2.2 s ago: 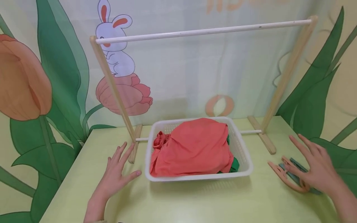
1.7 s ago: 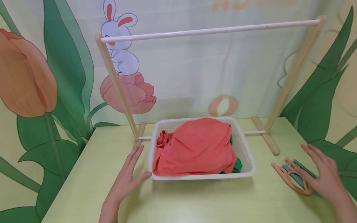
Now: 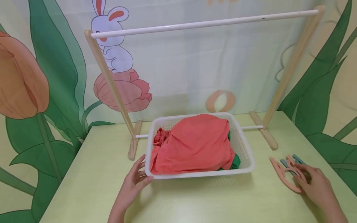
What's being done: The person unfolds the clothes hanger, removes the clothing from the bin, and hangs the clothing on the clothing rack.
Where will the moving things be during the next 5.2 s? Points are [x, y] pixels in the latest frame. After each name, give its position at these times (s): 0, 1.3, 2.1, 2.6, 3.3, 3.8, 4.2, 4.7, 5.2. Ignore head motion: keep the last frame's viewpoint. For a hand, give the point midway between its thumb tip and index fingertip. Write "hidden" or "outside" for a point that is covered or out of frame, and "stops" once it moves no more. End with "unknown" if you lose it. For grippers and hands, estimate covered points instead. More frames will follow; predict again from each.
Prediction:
pink folding clothes hanger: [291, 179] [278, 177] [284, 157] [269, 148] [232, 138] [213, 136] [201, 135] [198, 136] [194, 137]
left hand: [152, 161] [151, 161] [152, 160] [152, 161] [152, 161] [151, 161] [152, 161] [145, 151] [168, 127]
right hand: [286, 164] [277, 159] [286, 146] [273, 138] [240, 127] [221, 124] [211, 123] [207, 123] [203, 124]

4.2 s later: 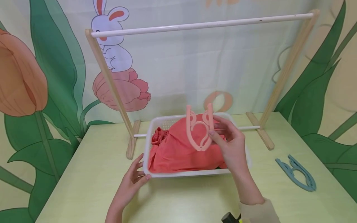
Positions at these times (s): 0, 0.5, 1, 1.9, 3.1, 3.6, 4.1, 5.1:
pink folding clothes hanger: [200, 134] [196, 134] [193, 136] [191, 138] [189, 141] [192, 133] [193, 130] [194, 126]
left hand: [150, 160] [143, 150] [166, 126] [173, 124] [159, 124] [156, 128] [157, 131] [167, 137]
right hand: [209, 122] [205, 122] [201, 123] [211, 123] [224, 132] [229, 129] [230, 129] [227, 133]

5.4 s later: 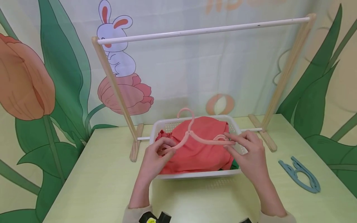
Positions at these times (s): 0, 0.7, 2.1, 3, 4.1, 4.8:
pink folding clothes hanger: [189, 132] [191, 136] [197, 148] [180, 144] [175, 137] [183, 138]
left hand: [176, 144] [177, 147] [180, 154] [165, 151] [161, 145] [169, 147]
right hand: [222, 138] [219, 139] [224, 134] [236, 138] [236, 140] [221, 147]

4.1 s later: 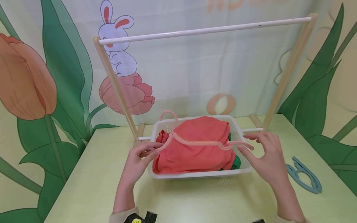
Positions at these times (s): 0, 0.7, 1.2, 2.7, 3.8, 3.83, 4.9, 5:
pink folding clothes hanger: [176, 136] [184, 138] [187, 139] [189, 135] [193, 121] [193, 120] [195, 115] [196, 113]
left hand: [162, 145] [171, 146] [165, 145] [154, 136] [143, 124] [142, 123] [154, 123] [154, 121]
right hand: [237, 140] [222, 147] [225, 145] [222, 146] [225, 135] [225, 134] [224, 129] [221, 128]

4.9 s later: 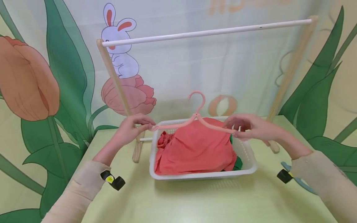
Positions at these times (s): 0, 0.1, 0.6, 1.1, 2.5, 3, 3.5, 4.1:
pink folding clothes hanger: [196, 116] [197, 114] [202, 116] [204, 111] [220, 99] [229, 92] [234, 90] [233, 93]
left hand: [156, 124] [156, 122] [161, 125] [162, 124] [179, 136] [170, 119] [172, 127] [177, 135]
right hand: [225, 130] [223, 129] [216, 128] [215, 123] [232, 111] [240, 106] [245, 105] [244, 106]

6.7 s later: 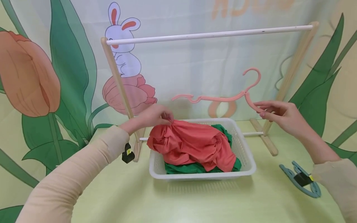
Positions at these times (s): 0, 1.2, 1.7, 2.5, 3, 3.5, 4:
pink folding clothes hanger: [242, 94] [240, 98] [244, 96] [243, 97] [249, 95] [263, 88] [259, 88]
coral red shirt: [193, 144] [196, 145] [191, 142] [195, 149] [194, 146] [192, 131] [198, 136]
left hand: [173, 123] [171, 146] [167, 113] [201, 135] [196, 123] [206, 93] [202, 97]
right hand: [252, 110] [251, 113] [254, 111] [254, 112] [258, 110] [270, 106] [267, 106]

